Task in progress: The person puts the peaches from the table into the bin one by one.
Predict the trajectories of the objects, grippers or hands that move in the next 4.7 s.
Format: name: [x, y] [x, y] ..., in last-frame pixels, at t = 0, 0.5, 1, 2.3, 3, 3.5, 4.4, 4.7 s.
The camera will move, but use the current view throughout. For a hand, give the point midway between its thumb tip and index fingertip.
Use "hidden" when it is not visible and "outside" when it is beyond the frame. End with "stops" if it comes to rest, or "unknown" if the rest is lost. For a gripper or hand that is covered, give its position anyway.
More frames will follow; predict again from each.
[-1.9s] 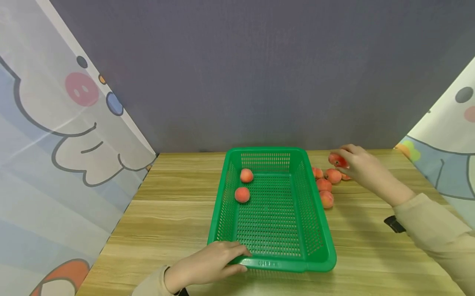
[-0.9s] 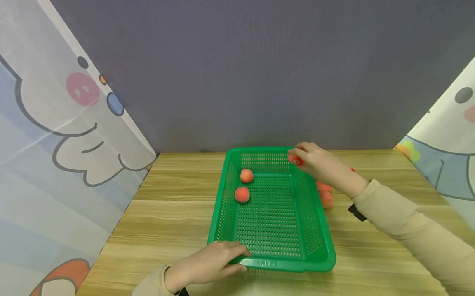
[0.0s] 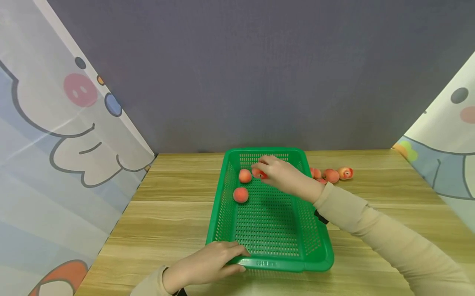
red-orange peach: [259, 172] [248, 182] [241, 197] [239, 215] stops
right hand: [258, 177] [246, 187] [238, 203] [237, 224] [237, 227] [237, 227] [236, 225] [234, 220]

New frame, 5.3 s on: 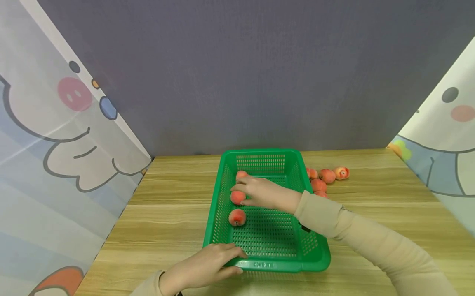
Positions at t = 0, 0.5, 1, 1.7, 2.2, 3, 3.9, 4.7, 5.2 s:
right hand: [236, 202] [254, 181] [282, 166] [313, 169] [321, 182] [319, 199] [317, 201] [316, 207] [316, 208]

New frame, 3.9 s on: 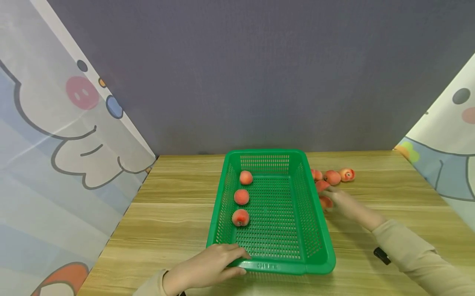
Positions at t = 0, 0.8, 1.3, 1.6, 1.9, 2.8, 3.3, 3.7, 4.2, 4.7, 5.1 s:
red-orange peach: [326, 201] [325, 203] [325, 204] [327, 204] [329, 203] [332, 189] [329, 183] [319, 178] [305, 177] [285, 180] [268, 186]
right hand: [322, 203] [321, 208] [321, 209] [324, 209] [328, 205] [331, 190] [329, 187] [317, 182] [306, 181] [284, 187] [266, 195]

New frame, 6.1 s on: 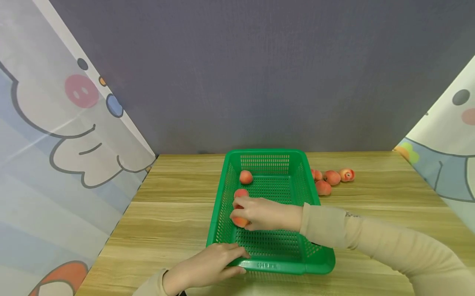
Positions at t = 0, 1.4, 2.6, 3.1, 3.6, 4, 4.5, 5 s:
red-orange peach: [240, 219] [237, 239] hidden hidden [236, 242] stops
right hand: [239, 228] [231, 252] [229, 259] [230, 258] [231, 255] [234, 244] [241, 224] [254, 198]

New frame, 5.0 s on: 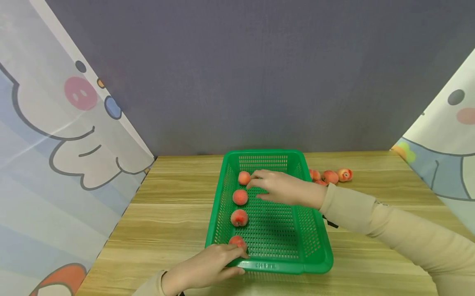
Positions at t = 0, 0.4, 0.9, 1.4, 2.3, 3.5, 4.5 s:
right hand: [252, 198] [269, 179] [291, 161] [308, 157] [319, 173] [320, 189] [322, 191]

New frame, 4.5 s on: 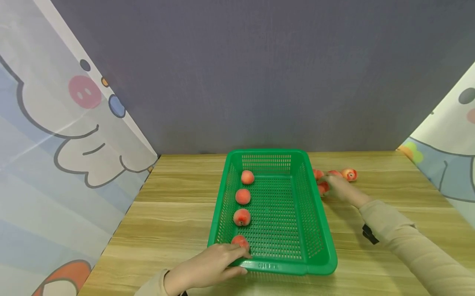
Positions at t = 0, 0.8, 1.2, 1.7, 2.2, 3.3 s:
red-orange peach: [323, 188] [324, 187] [327, 179] [329, 169] [324, 159] [283, 154]
right hand: [326, 192] [326, 190] [330, 183] [331, 172] [324, 160] [281, 156]

